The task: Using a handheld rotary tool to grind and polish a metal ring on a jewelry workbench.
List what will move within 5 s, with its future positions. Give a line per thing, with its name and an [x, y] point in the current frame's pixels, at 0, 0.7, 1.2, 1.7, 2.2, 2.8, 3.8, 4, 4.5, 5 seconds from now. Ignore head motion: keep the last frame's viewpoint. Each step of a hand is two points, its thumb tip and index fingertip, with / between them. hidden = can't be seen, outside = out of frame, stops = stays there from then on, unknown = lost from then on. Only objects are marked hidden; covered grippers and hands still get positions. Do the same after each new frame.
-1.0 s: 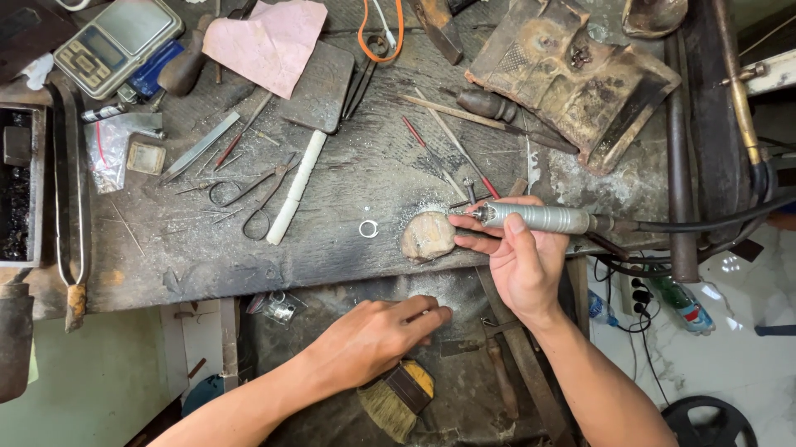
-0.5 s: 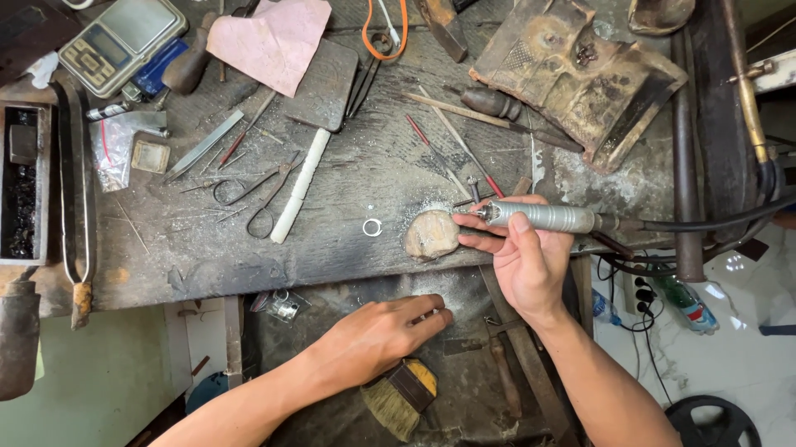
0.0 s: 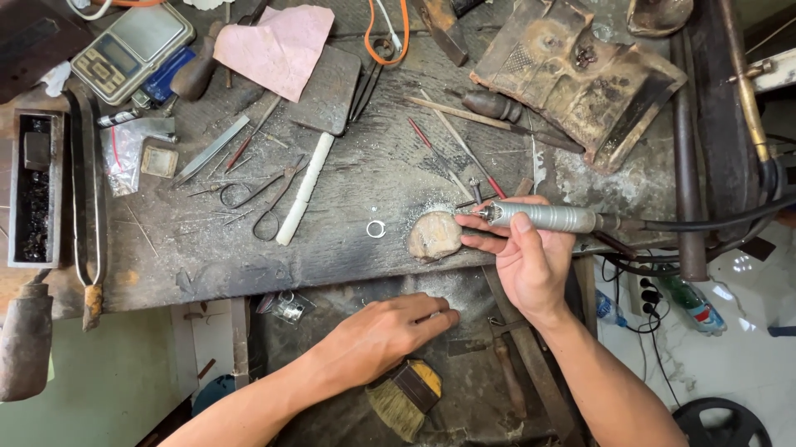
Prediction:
silver rotary tool handpiece: [544, 217] [544, 218] [543, 217] [542, 217] [542, 215] [544, 215] [536, 237] [533, 241] stops
white cylindrical stick: [305, 189] [305, 189] [305, 189] [305, 189] [305, 189] [305, 189] [417, 216] [429, 218] [432, 223] [249, 159]
left hand: [415, 330]/[452, 316] [418, 321]/[458, 311] [410, 331]/[447, 314] [406, 329]/[450, 312] [428, 326]/[452, 314] [442, 327]/[449, 280] [409, 244]/[412, 224] [419, 246]/[424, 229] [418, 248]/[421, 232] [287, 189]/[276, 162]
right hand: [514, 219]/[504, 209] [516, 218]/[504, 209] [514, 218]/[505, 211] [514, 218]/[505, 212] [516, 218]/[505, 210] [516, 217]/[505, 211] [506, 241]/[498, 216] [498, 247]/[494, 221] [492, 251]/[489, 225] [498, 247]/[489, 220]

